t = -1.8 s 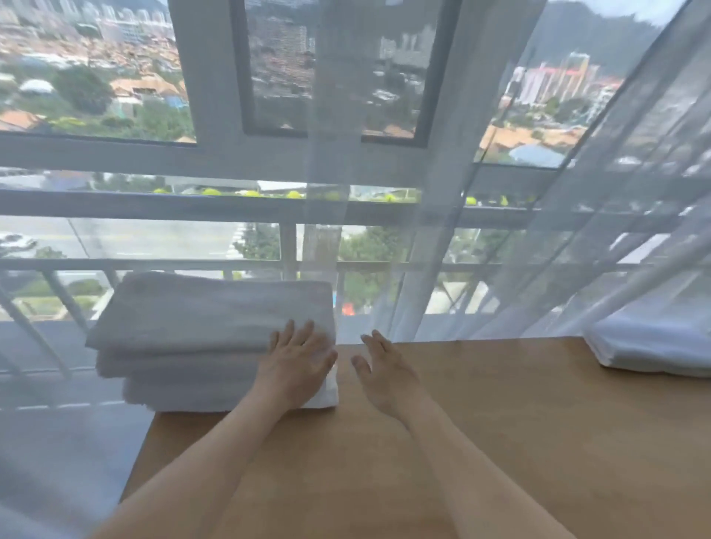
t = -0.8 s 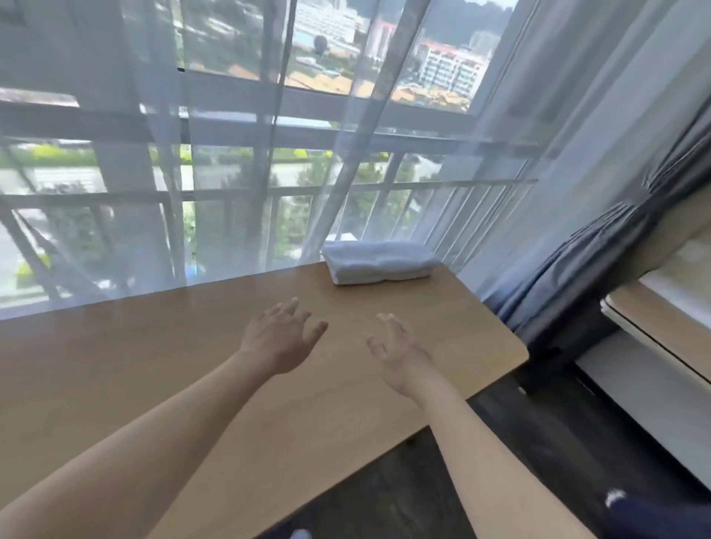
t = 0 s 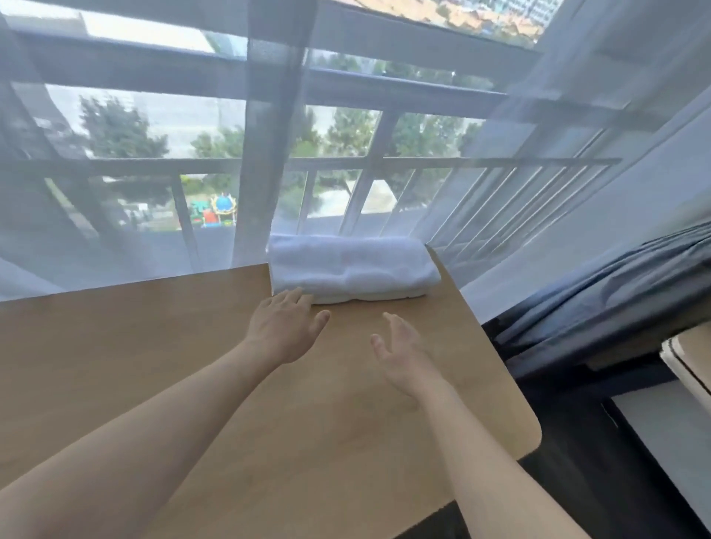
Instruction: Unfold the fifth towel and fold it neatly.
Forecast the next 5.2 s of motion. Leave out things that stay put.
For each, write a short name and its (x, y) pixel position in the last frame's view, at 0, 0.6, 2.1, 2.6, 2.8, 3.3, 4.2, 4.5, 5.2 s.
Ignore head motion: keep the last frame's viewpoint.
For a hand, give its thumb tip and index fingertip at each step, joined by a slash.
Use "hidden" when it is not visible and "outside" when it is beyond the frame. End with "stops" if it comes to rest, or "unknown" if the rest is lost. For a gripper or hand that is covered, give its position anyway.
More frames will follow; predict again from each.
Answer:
smooth white folded towel: (353, 267) (359, 264) (320, 248) outside outside outside hidden hidden hidden
left hand: (326, 310)/(310, 296) (348, 295)/(337, 258) (254, 254)/(263, 241) outside outside unknown
right hand: (374, 333)/(387, 311) (377, 287)/(384, 252) (386, 259)/(373, 232) (162, 361)/(122, 344) outside outside unknown

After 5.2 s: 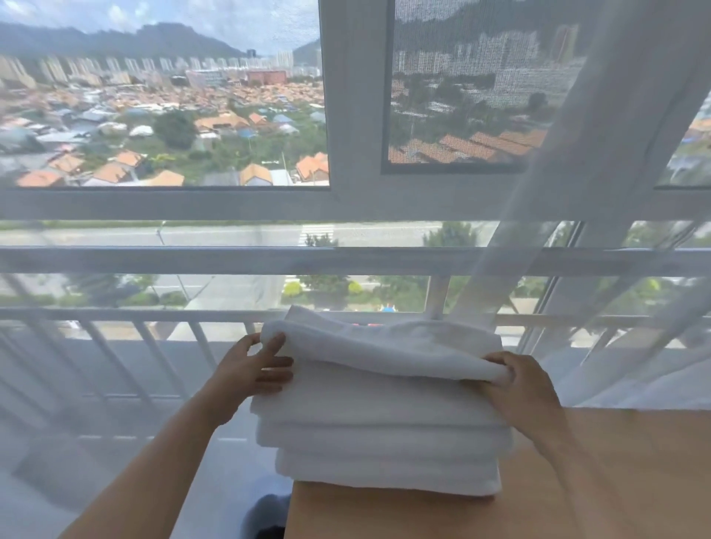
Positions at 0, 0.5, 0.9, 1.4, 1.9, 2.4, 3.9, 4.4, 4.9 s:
smooth white folded towel: (383, 348) (390, 354) (386, 363) (386, 350) (381, 359) (377, 364) (372, 373) stops
left hand: (283, 332)/(279, 340) (305, 322)/(291, 319) (289, 338)/(276, 326) (286, 327)/(276, 312) (286, 333)/(276, 318) (283, 341)/(275, 328) (314, 354)/(302, 325) (325, 360)/(323, 333) (303, 359)/(299, 334)
right hand: (463, 382)/(476, 367) (489, 347)/(484, 352) (501, 334)/(492, 328) (493, 338)/(488, 306) (494, 352)/(487, 336) (494, 368)/(498, 339) (431, 349)/(438, 332) (414, 355)/(419, 338) (459, 361)/(463, 348)

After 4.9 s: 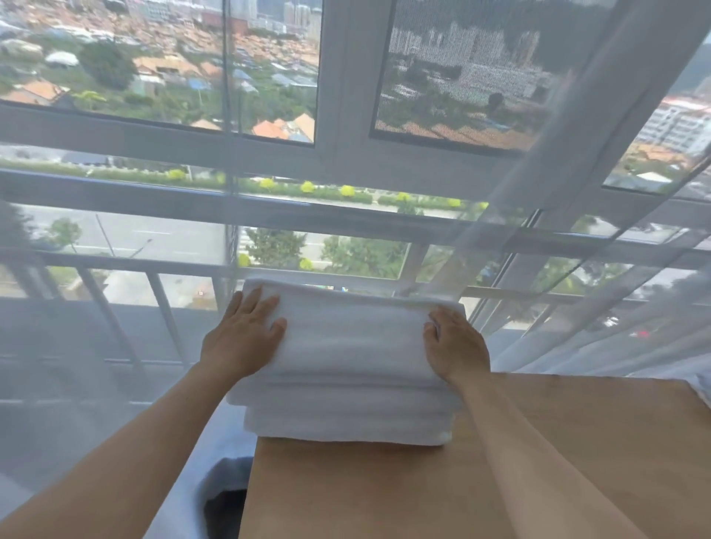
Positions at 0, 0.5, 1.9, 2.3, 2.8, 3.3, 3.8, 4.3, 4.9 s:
ribbed white folded towel: (703, 388) (703, 388) (703, 388) (703, 388) (703, 388) outside (710, 404) outside outside
left hand: (280, 315)/(275, 291) (351, 363)/(333, 330) outside outside outside outside outside outside outside
right hand: (431, 324)/(433, 313) (454, 377)/(453, 349) outside outside outside outside outside outside outside

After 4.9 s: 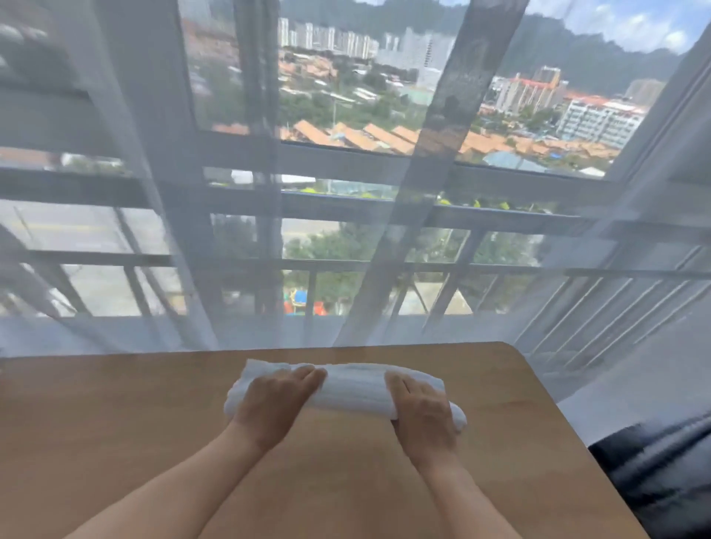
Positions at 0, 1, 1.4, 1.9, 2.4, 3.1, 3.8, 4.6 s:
ribbed white folded towel: (349, 390) outside outside outside outside outside outside outside
left hand: (286, 405)/(310, 388) outside outside outside outside outside outside outside
right hand: (405, 406)/(390, 375) outside outside outside outside outside outside outside

